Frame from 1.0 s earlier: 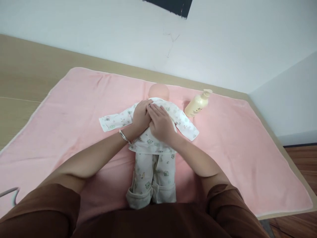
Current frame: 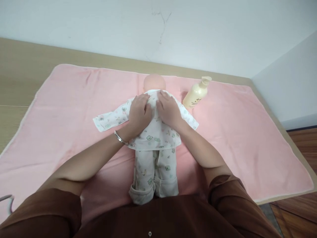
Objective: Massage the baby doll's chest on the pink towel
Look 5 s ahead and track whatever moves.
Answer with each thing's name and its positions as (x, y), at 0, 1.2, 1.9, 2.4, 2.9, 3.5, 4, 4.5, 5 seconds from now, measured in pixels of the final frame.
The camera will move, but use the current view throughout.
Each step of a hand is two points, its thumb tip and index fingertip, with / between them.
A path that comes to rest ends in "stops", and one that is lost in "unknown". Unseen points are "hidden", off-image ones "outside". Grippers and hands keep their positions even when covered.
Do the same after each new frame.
left hand: (148, 105)/(152, 98) (153, 106)/(149, 98) (152, 104)/(148, 96) (150, 103)/(149, 98) (152, 104)/(144, 95) (151, 103)/(149, 97) (152, 105)/(150, 99) (149, 106)/(149, 101) (147, 104)/(150, 102)
right hand: (156, 103)/(155, 95) (158, 105)/(163, 101) (156, 110)/(159, 99) (156, 106)/(160, 100) (157, 107)/(161, 99) (157, 108)/(160, 100) (158, 106)/(162, 98) (156, 110)/(158, 98) (152, 114)/(152, 101)

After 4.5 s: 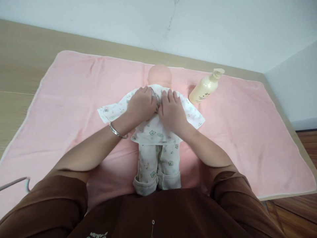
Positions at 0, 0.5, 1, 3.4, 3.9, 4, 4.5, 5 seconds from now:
left hand: (154, 98)/(154, 94) (152, 97)/(155, 95) (153, 96)/(154, 90) (158, 100)/(156, 91) (157, 100)/(155, 90) (159, 98)/(156, 90) (193, 50)/(211, 67) (183, 62)/(209, 67)
right hand: (162, 103)/(164, 91) (158, 107)/(157, 94) (161, 102)/(155, 91) unknown

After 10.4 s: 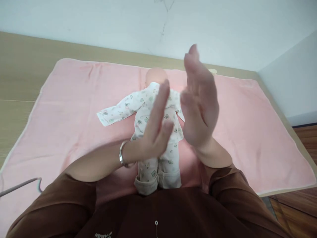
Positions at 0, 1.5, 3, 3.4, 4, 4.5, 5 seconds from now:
right hand: (177, 97)/(173, 59) (154, 103)/(149, 93) (160, 96)/(166, 88) (158, 105)/(161, 93) (159, 98)/(163, 90) stops

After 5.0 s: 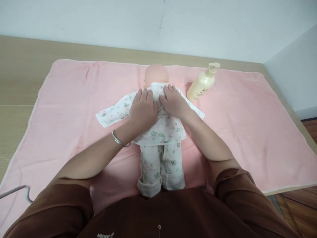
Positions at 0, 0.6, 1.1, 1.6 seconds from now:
left hand: (156, 101)/(153, 91) (154, 102)/(153, 93) (155, 100)/(154, 90) (149, 100)/(151, 90)

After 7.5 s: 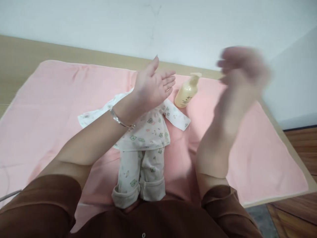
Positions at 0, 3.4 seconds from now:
right hand: (215, 74)/(210, 52) (84, 208)/(73, 120)

